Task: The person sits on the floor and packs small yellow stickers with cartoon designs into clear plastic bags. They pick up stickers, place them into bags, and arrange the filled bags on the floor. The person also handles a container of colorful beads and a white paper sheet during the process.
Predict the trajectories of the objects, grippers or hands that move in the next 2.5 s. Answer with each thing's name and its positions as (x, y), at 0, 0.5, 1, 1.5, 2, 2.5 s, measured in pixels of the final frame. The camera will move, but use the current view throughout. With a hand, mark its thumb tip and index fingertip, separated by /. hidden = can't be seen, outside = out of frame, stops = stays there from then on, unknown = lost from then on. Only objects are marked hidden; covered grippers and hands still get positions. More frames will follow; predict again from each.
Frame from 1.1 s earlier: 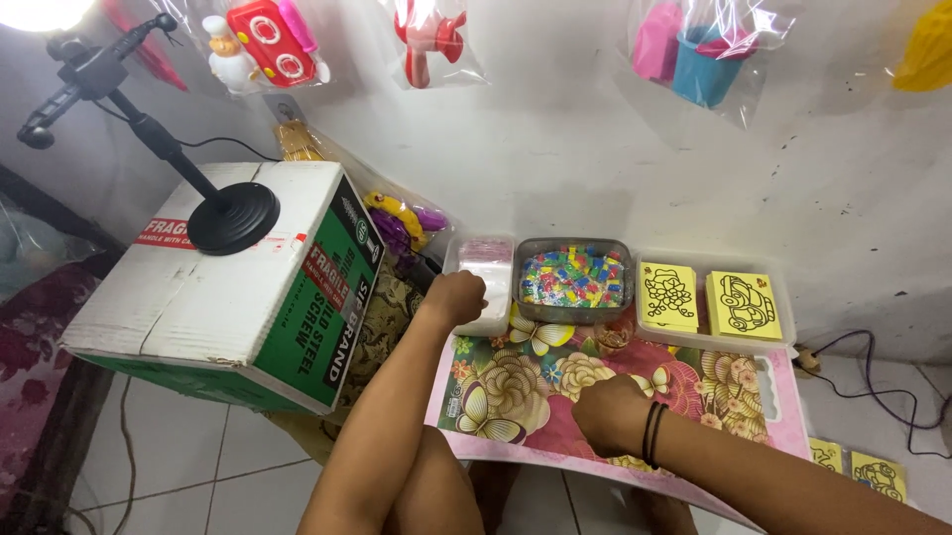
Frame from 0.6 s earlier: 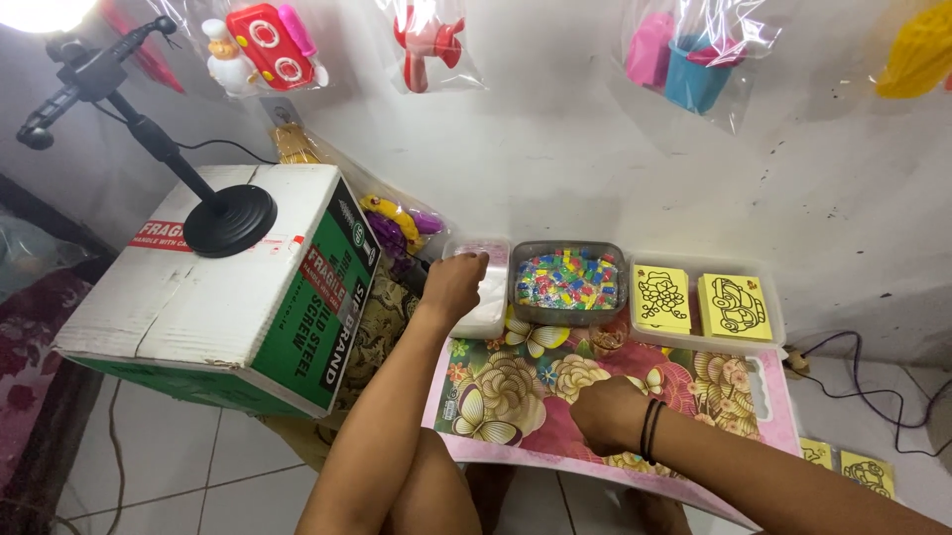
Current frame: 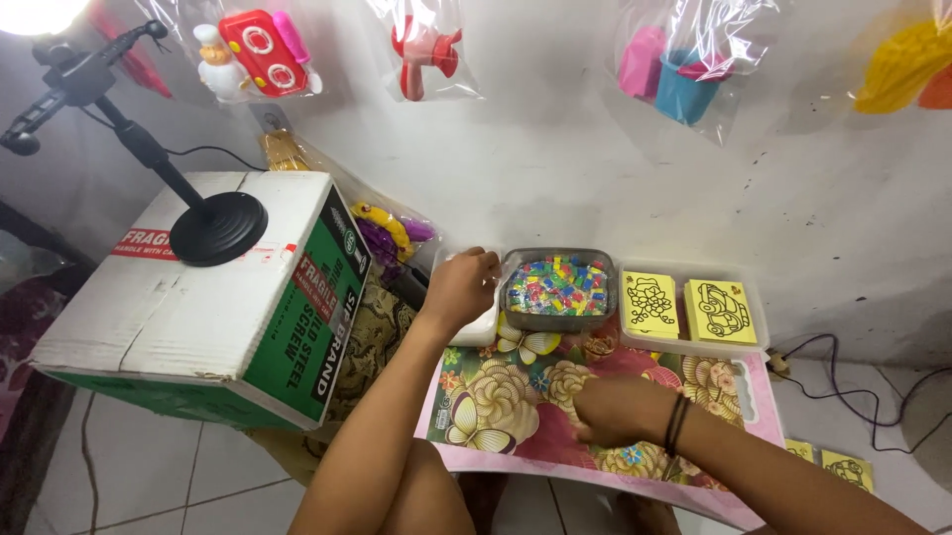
small clear plastic bag: hidden (558, 312) (573, 305) (583, 292) (589, 323) (581, 331)
left hand: (485, 284)/(493, 276) (539, 315)/(543, 307) (554, 297)/(546, 287) (540, 287)/(530, 285) (551, 306)/(544, 270) (548, 344)/(548, 349)
right hand: (584, 436)/(606, 424) (581, 330)/(588, 273) (614, 336)/(612, 334) (649, 300)/(640, 295) (639, 322)/(629, 321) (626, 324)/(609, 311)

